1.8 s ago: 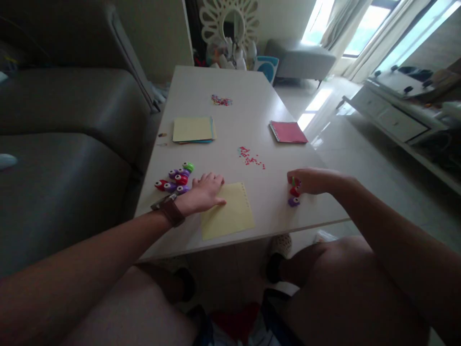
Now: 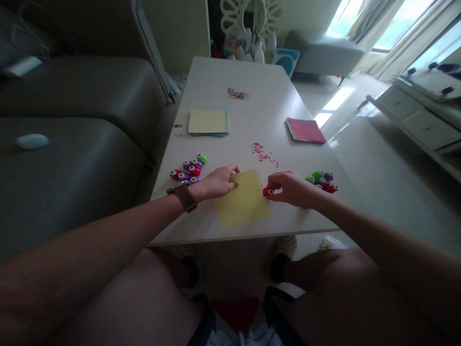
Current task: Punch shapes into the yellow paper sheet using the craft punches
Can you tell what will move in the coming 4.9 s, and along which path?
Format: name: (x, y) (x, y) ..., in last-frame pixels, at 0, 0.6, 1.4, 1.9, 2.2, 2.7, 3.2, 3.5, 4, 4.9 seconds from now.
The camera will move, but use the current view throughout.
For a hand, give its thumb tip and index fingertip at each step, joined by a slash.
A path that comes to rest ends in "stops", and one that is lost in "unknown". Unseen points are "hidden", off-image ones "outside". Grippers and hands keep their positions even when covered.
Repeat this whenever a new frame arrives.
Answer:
red craft punch: (268, 191) (265, 199) (262, 200) (262, 200) (263, 200) (270, 188) (278, 185) (279, 189) (280, 189) (267, 180)
left hand: (235, 185)/(240, 176) (236, 184)/(239, 169) (254, 208)/(247, 199) (269, 197)/(249, 198) (263, 197)/(250, 197) (256, 203)/(248, 199) (249, 212)/(246, 200) (250, 212)/(245, 201) (250, 212)/(246, 202) (259, 189)/(260, 179)
right hand: (268, 194)/(273, 193) (265, 204)/(264, 199) (259, 203)/(265, 201) (260, 202)/(265, 199) (258, 203)/(265, 197) (267, 189)/(275, 189) (277, 189)/(276, 187) (280, 190)/(272, 187) (281, 181)/(273, 175) (269, 186)/(265, 176)

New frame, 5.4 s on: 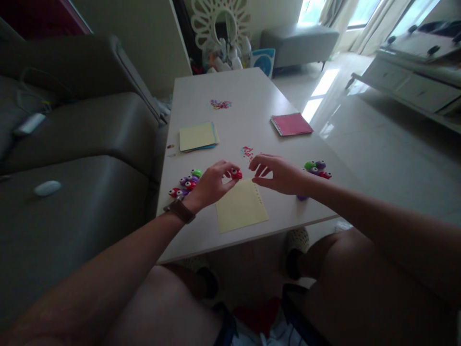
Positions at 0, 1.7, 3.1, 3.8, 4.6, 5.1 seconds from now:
red craft punch: (236, 174) (206, 177) stops
purple craft punch: (302, 197) (302, 197) (271, 193) (268, 192) (265, 195) (263, 197)
left hand: (238, 179)/(240, 173) (253, 225)/(257, 216) (246, 206)/(264, 203) (246, 209)/(263, 198) (247, 206)/(250, 207) (251, 212)/(251, 207)

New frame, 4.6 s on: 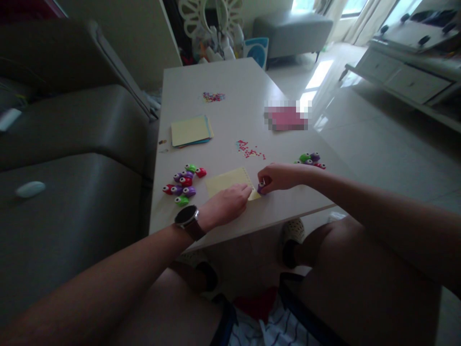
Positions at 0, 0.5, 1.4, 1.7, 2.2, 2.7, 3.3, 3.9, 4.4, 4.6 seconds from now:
purple craft punch: (261, 188) (259, 190) (255, 193) (255, 194) (255, 193) (260, 181) (270, 182) (272, 181) (257, 174) (247, 174)
left hand: (243, 200)/(247, 201) (247, 206)/(247, 201) (249, 193)/(241, 197) (256, 188)/(241, 196) (252, 190)/(242, 193) (248, 207)/(242, 198) (248, 210)/(243, 198) (248, 211)/(244, 199) (248, 189)/(248, 178) (248, 179)/(249, 166)
right hand: (261, 193)/(263, 188) (261, 195)/(257, 189) (253, 194)/(257, 193) (252, 195)/(257, 192) (256, 192)/(258, 188) (262, 186)/(260, 180) (270, 185)/(263, 183) (273, 187)/(267, 179) (257, 177)/(256, 170) (246, 178)/(250, 167)

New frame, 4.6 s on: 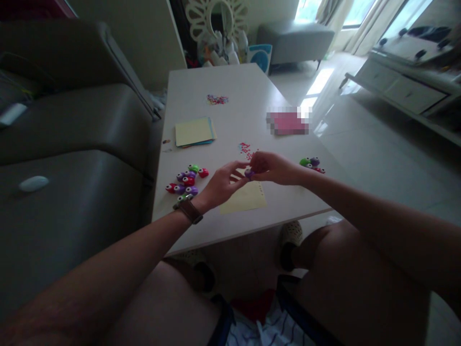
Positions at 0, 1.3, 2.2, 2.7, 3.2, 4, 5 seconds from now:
purple craft punch: (249, 175) (202, 180) (199, 182) stops
green craft punch: (298, 169) (298, 169) (288, 173) (284, 178) (283, 178) (269, 182) (263, 190)
left hand: (250, 180)/(251, 167) (206, 183)/(209, 180) (239, 205)/(245, 199) (249, 210)/(254, 201) (253, 216)/(255, 212) (243, 204)/(254, 200) (248, 208)/(252, 205)
right hand: (248, 179)/(252, 169) (296, 147)/(297, 147) (288, 176)/(283, 172) (288, 179)/(279, 170) (282, 182)/(274, 175) (274, 187)/(263, 181) (264, 194)/(261, 189)

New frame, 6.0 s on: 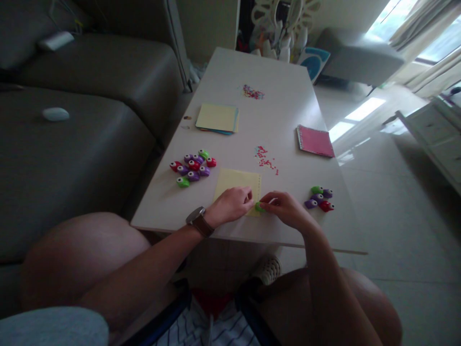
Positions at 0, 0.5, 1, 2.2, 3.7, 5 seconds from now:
green craft punch: (259, 207) (258, 207) (258, 207) (280, 202) (279, 198) (207, 193)
left hand: (253, 201)/(251, 202) (258, 201)/(250, 201) (256, 202)/(248, 195) (247, 223)/(251, 212) (245, 225)/(253, 207) (206, 189)/(212, 192)
right hand: (260, 205)/(259, 206) (255, 203)/(259, 205) (256, 204)/(258, 203) (282, 204)/(275, 198) (278, 201)/(273, 190) (213, 262)/(213, 263)

